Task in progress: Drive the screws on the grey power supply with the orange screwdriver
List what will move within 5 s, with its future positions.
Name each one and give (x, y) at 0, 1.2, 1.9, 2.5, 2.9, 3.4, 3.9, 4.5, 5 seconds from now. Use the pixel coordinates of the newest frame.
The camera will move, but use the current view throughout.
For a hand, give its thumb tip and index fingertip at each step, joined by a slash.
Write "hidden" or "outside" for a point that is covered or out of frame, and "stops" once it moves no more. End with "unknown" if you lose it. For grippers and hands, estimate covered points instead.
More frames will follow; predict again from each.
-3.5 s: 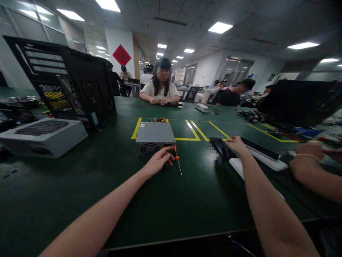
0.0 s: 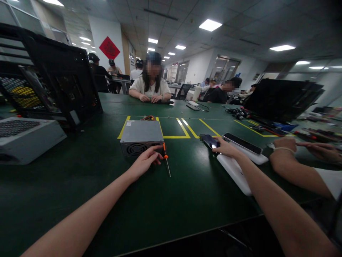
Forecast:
orange and black screwdriver: (166, 156) (166, 156) (166, 156) (166, 156) (166, 156) (172, 150) (176, 156) (188, 147) (165, 151)
left hand: (159, 153)/(163, 147) (159, 153)/(163, 147) (159, 153)/(163, 147) (159, 153)/(163, 147) (158, 153)/(162, 147) (157, 156)/(161, 155) (159, 158)/(161, 164) (140, 145)/(144, 141) (127, 137)/(129, 133)
right hand: (213, 148)/(213, 138) (222, 147)/(224, 142) (216, 150)/(220, 131) (215, 146)/(224, 138) (178, 156)/(181, 147) (172, 152)/(173, 143) (161, 157)/(162, 155) (189, 136)/(190, 140) (169, 137)/(169, 141)

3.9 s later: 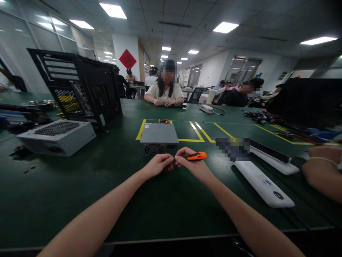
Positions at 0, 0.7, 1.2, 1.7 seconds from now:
orange and black screwdriver: (192, 157) (204, 149) (180, 153) (164, 177)
grey power supply with coloured cables: (159, 139) (159, 139) (159, 140) (140, 154)
left hand: (175, 158)/(176, 164) (159, 145)/(162, 142) (146, 138)/(147, 134) (123, 152)/(127, 148)
right hand: (177, 157)/(178, 156) (205, 139)/(206, 142) (185, 140)/(184, 143) (163, 156)/(164, 162)

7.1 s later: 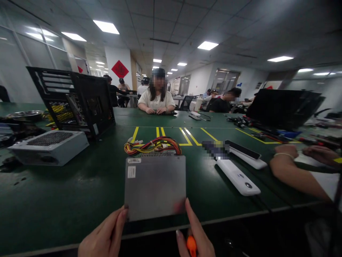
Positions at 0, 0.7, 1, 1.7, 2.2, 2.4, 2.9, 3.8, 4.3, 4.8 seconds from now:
orange and black screwdriver: hidden (178, 184) (173, 152) (189, 146) (184, 148) (184, 148) (184, 152) (190, 153) (190, 157) (189, 160)
grey power supply with coloured cables: (156, 187) (155, 160) (154, 145) stops
left hand: (124, 223)/(126, 210) (133, 169)/(131, 174) (138, 149)/(135, 156) (139, 147)/(140, 149) (165, 158)/(165, 161) (164, 156)/(166, 160) (153, 155)/(156, 155) (160, 166)/(160, 166) (165, 171)/(167, 170) (167, 173)/(167, 171)

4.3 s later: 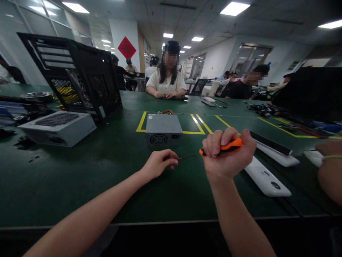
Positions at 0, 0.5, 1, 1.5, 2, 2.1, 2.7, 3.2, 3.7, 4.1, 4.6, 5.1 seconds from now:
orange and black screwdriver: (214, 150) (213, 154) (209, 157) (186, 163) (177, 182) (174, 182) (178, 182) (175, 179) (179, 181) (181, 187) (180, 170) (224, 171)
left hand: (177, 161)/(178, 160) (179, 164)/(178, 161) (179, 164)/(179, 161) (168, 156)/(171, 156) (159, 152)/(165, 150) (159, 153)/(166, 150) (162, 143)/(166, 144) (165, 144)/(168, 146) (167, 150)/(165, 153) (170, 150)/(173, 151) (162, 145)/(164, 144) (167, 156)/(169, 156)
right hand: (245, 128)/(227, 145) (247, 134)/(226, 154) (236, 141)/(215, 160) (198, 156)/(183, 163) (176, 188)/(175, 174) (174, 187)/(173, 174) (177, 176)/(175, 172) (174, 174)/(172, 171) (178, 184)/(177, 177) (180, 181)/(179, 177) (180, 166)/(180, 164) (225, 165)/(220, 159)

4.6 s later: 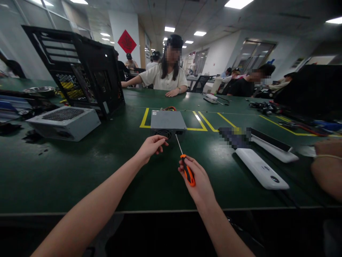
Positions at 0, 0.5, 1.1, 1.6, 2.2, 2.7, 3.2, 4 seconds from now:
orange and black screwdriver: (185, 163) (228, 164) (229, 173) (220, 172) (191, 180) (185, 178) (186, 178) (184, 171)
left hand: (167, 140)/(169, 139) (172, 151)/(174, 151) (194, 177)/(190, 173) (187, 169)/(186, 169) (174, 144)/(173, 138) (171, 142)/(171, 136) (173, 142)/(174, 137) (169, 139)/(171, 138)
right hand: (186, 160)/(185, 158) (229, 159)/(225, 153) (234, 170)/(228, 165) (223, 168)/(217, 163) (190, 175)/(187, 173) (184, 172)/(181, 172) (184, 172)/(181, 172) (184, 164)/(178, 163)

